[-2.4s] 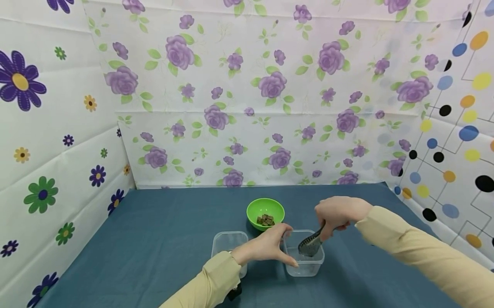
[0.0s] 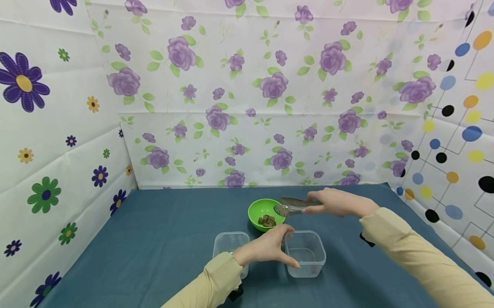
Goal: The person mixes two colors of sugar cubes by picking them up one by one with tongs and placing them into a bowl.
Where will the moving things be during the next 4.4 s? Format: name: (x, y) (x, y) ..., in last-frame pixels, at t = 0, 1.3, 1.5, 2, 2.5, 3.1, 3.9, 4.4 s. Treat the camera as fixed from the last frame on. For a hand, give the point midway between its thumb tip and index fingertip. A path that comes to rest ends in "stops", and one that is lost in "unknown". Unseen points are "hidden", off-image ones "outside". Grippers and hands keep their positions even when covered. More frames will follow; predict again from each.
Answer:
metal tongs: (295, 205) (316, 239) (315, 242) (315, 246) (315, 249) (315, 244) (316, 233) (307, 206)
brown sugar cube: hidden hidden hidden hidden hidden hidden (306, 248) (294, 217)
right hand: (300, 206) (325, 240) (323, 240) (321, 246) (322, 247) (325, 241) (329, 232) (319, 209)

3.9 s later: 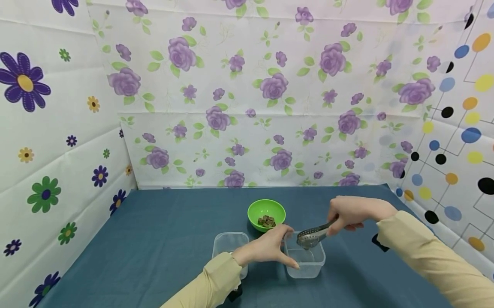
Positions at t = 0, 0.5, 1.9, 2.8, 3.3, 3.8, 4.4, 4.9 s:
metal tongs: (316, 234) (306, 207) (287, 204) (289, 202) (288, 206) (283, 211) (266, 225) (257, 232)
brown sugar cube: (306, 248) (294, 217) (280, 209) hidden hidden hidden hidden hidden
left hand: (292, 243) (292, 243) (292, 243) (289, 241) (262, 234) (237, 229) (226, 235) (224, 243)
right hand: (328, 232) (318, 210) (293, 207) (294, 204) (294, 208) (288, 212) (273, 225) (264, 232)

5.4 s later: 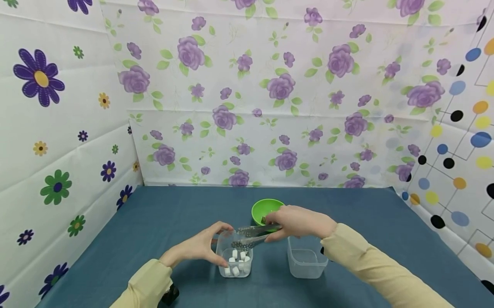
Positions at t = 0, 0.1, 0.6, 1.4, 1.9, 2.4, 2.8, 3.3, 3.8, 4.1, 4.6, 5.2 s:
metal tongs: (255, 235) (254, 237) (247, 240) (242, 244) (242, 244) (242, 243) (244, 241) (246, 237) (261, 215) (274, 208) (280, 211) (280, 211)
white sugar cube: hidden hidden hidden hidden hidden hidden (231, 253) (232, 247) (244, 223) (259, 213) (263, 219) (268, 225)
right hand: (265, 236) (264, 237) (258, 238) (251, 239) (250, 240) (253, 240) (255, 240) (259, 238) (271, 219) (279, 208) (284, 213) (285, 215)

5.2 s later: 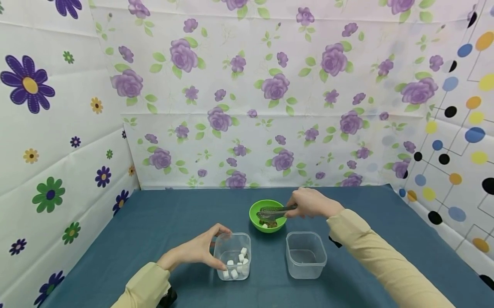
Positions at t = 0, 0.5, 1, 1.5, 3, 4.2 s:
metal tongs: (277, 211) (257, 224) (246, 239) (240, 248) (239, 245) (278, 210)
white sugar cube: (230, 262) (230, 262) (230, 262) hidden (228, 258) (264, 218)
right hand: (282, 215) (268, 226) (258, 237) (253, 244) (251, 242) (288, 213)

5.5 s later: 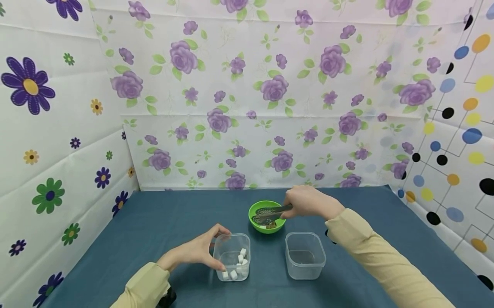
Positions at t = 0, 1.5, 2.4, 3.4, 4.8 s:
metal tongs: (272, 213) (242, 246) (241, 249) (244, 242) (274, 212)
white sugar cube: (240, 258) hidden hidden (233, 252) (262, 219)
right hand: (281, 217) (249, 236) (246, 240) (257, 237) (283, 214)

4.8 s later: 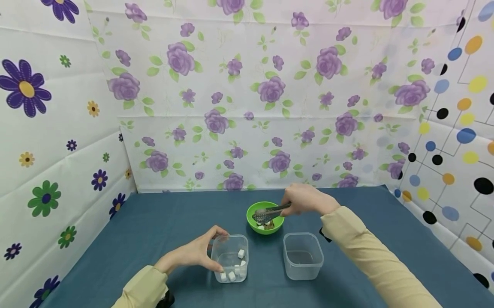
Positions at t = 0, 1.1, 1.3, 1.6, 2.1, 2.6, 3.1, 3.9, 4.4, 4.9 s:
metal tongs: (272, 212) (265, 213) (258, 220) (247, 232) (235, 249) (234, 253) (234, 254) (233, 252) (237, 242) (243, 233)
white sugar cube: (223, 276) (223, 276) (223, 276) (223, 276) (223, 276) hidden hidden hidden (225, 257) (228, 246)
right hand: (280, 215) (275, 215) (269, 221) (262, 228) (250, 244) (245, 250) (243, 252) (245, 248) (250, 240) (260, 228)

